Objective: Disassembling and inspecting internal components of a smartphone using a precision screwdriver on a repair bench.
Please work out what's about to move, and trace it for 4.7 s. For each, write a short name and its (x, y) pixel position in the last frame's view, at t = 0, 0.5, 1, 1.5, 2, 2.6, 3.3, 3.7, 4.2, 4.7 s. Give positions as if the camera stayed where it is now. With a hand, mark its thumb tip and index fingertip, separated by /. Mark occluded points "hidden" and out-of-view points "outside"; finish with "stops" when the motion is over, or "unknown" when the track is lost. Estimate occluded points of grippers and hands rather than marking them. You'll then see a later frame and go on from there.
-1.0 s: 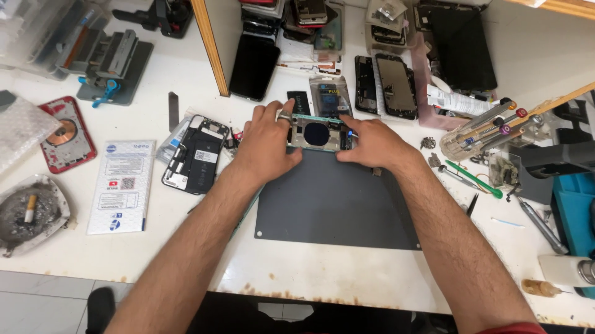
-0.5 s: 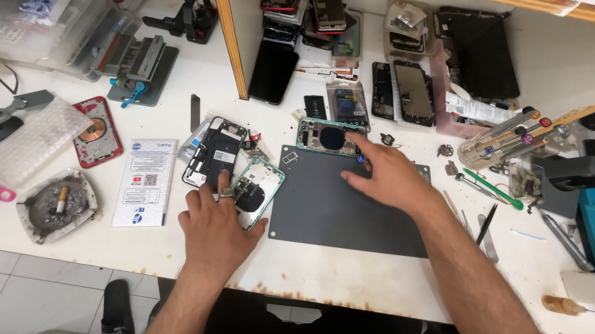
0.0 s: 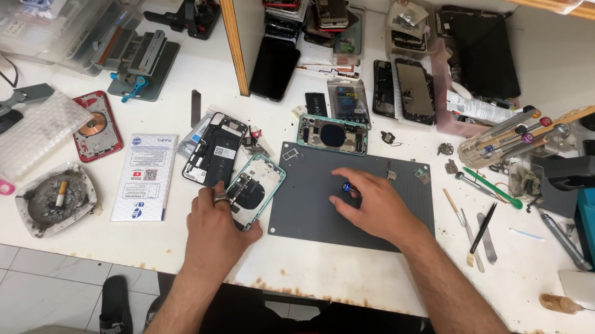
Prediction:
green phone housing with silver interior: (251, 191) (288, 188) (336, 185) (347, 178) (346, 180) (345, 180) (338, 178) stops
blue-capped precision screwdriver: (349, 188) (369, 186) (399, 195) (403, 192) (415, 179) (400, 177) (367, 172) (367, 172) (365, 174) (362, 174)
left hand: (256, 224)/(222, 196) (271, 216)/(259, 174) (305, 203)/(322, 163) (315, 191)/(330, 157) (320, 185)/(332, 163) (319, 187)/(330, 166) (316, 185)/(331, 162) (315, 188)/(330, 160) (312, 189)/(326, 162) (315, 183)/(325, 164)
right hand: (334, 200)/(333, 173) (345, 185)/(343, 172) (382, 190)/(376, 178) (386, 191)/(382, 182) (395, 183)/(401, 172) (397, 180)/(390, 163) (360, 183)/(378, 161) (359, 182)/(378, 161) (355, 183)/(375, 164) (354, 182)/(373, 163)

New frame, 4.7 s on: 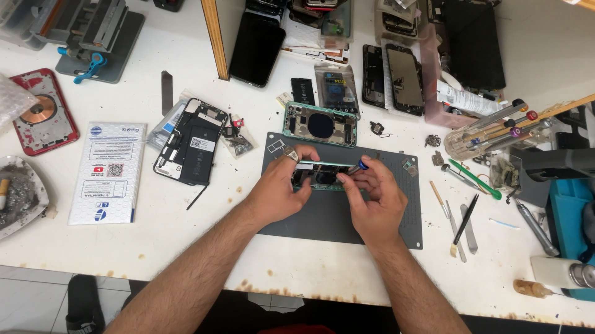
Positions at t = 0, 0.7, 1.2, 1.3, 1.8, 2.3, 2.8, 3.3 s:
blue-capped precision screwdriver: (354, 170) (345, 170) stops
right hand: (346, 178)/(366, 158) (343, 178)/(354, 159) (338, 175)/(348, 160) (340, 174)/(350, 158) (343, 173)/(355, 154) stops

